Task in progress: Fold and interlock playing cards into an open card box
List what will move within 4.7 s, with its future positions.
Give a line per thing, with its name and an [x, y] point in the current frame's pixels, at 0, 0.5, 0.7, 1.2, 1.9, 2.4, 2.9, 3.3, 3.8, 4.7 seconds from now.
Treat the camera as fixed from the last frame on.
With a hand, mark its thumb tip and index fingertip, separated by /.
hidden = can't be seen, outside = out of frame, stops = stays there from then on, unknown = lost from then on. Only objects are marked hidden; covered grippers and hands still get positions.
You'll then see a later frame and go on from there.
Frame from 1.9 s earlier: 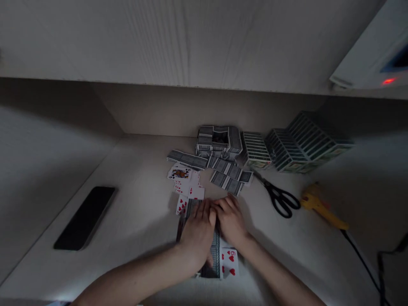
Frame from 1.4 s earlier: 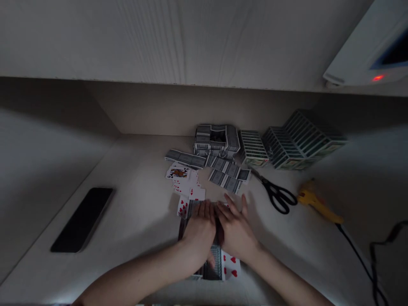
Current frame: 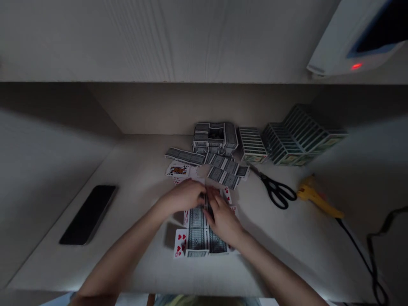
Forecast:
interlocked playing card box: [205, 224] [205, 224] [206, 226] [206, 227] [207, 228] [208, 229] [209, 229] [211, 230] [211, 234] [212, 239]
left hand: [204, 203]/[208, 198] [203, 194]/[202, 178] [201, 195]/[201, 180] [199, 196]/[201, 189] [200, 200]/[202, 199] [200, 206]/[203, 201] [200, 208]/[204, 200] [202, 210]/[203, 199] [202, 197]/[201, 194] [204, 207]/[202, 204]
right hand: [206, 211]/[206, 191] [203, 215]/[203, 197] [202, 215]/[202, 200] [203, 215]/[203, 200] [205, 214]/[201, 200] [216, 209]/[205, 200] [215, 210]/[204, 198] [215, 213]/[205, 196] [214, 201]/[207, 200] [212, 208]/[212, 201]

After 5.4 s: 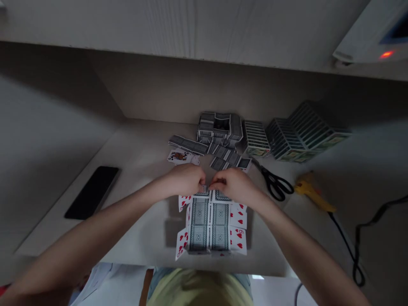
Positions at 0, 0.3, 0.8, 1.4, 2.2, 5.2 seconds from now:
interlocked playing card box: [211, 222] [204, 225] [202, 222] [197, 171] [202, 183] [206, 189]
left hand: [201, 190]/[201, 189] [199, 192]/[198, 192] [207, 188]/[202, 192] [178, 166]/[173, 153] [188, 173]/[185, 164] [195, 188]/[198, 179]
right hand: [213, 186]/[212, 188] [211, 195]/[221, 203] [209, 192]/[214, 198] [216, 178]/[217, 164] [228, 168]/[218, 172] [215, 182]/[213, 179]

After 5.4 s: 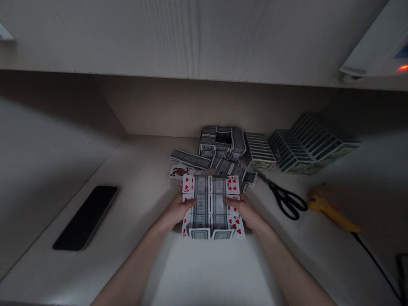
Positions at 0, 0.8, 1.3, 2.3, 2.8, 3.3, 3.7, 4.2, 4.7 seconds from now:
interlocked playing card box: [211, 207] [212, 204] [209, 197] [212, 180] [210, 177] [210, 178] [212, 194] [207, 217] [207, 217]
left hand: [199, 201]/[200, 197] [198, 197]/[196, 198] [191, 187]/[191, 189] [192, 192]/[191, 189] [195, 193]/[194, 191] [197, 193]/[195, 190] [188, 198]/[194, 190] [191, 194]/[188, 194] [193, 193]/[186, 195]
right hand: [224, 199]/[221, 198] [224, 198]/[223, 195] [225, 204]/[222, 198] [223, 198]/[224, 196] [223, 196]/[224, 196] [223, 196]/[223, 193] [229, 193]/[229, 189] [221, 200]/[219, 199] [221, 199]/[219, 201]

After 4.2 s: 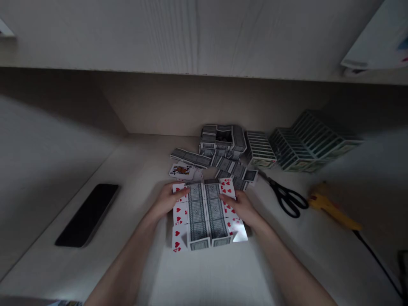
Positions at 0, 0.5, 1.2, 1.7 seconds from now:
interlocked playing card box: [207, 214] [208, 214] [211, 188] [208, 203]
left hand: [191, 191]/[188, 191] [193, 191]/[186, 193] [176, 181]/[188, 173] [189, 181]/[192, 181]
right hand: [222, 197]/[219, 197] [221, 196]/[220, 198] [228, 188]/[226, 180] [227, 187]/[223, 183]

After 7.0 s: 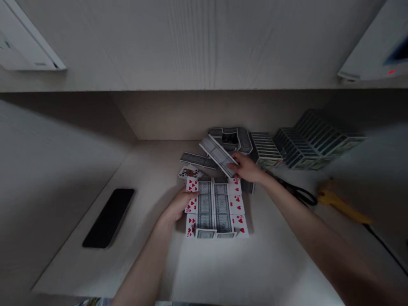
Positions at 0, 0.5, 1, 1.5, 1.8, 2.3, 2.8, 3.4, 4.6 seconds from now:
interlocked playing card box: [215, 207] [204, 199] [215, 210] stops
long folded card panel: [220, 156] [245, 185] [252, 194] [249, 195] [250, 197] [273, 196] [253, 191] [245, 199] [252, 198]
left hand: [201, 196]/[203, 192] [188, 187]/[188, 184] [188, 187]/[187, 178] [230, 237]/[229, 194] [234, 231]/[227, 190] [231, 220]/[226, 191] [233, 229]/[228, 194] [234, 224]/[234, 198] [235, 228]/[237, 201]
right hand: [227, 165]/[227, 162] [252, 206]/[241, 182] [250, 189]/[246, 186] [248, 191]/[245, 187] [251, 190]/[249, 186] [282, 184]/[269, 188] [253, 193]/[256, 178] [246, 194]/[246, 190] [252, 190]/[247, 183]

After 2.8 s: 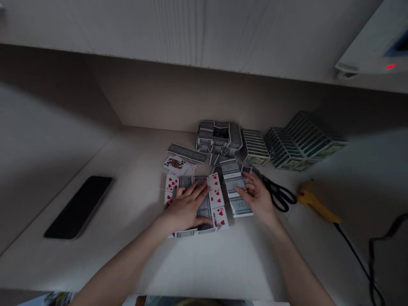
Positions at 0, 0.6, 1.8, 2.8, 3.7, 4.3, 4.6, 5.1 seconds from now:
long folded card panel: [237, 188] [228, 195] [236, 195] [235, 195] [235, 196] stops
left hand: [212, 225]/[212, 189] [214, 220]/[217, 193] [214, 224]/[220, 197] unknown
right hand: [237, 190]/[242, 175] [230, 190]/[230, 187] [236, 187]/[233, 179] [237, 187]/[234, 179] [236, 189]/[232, 182] stops

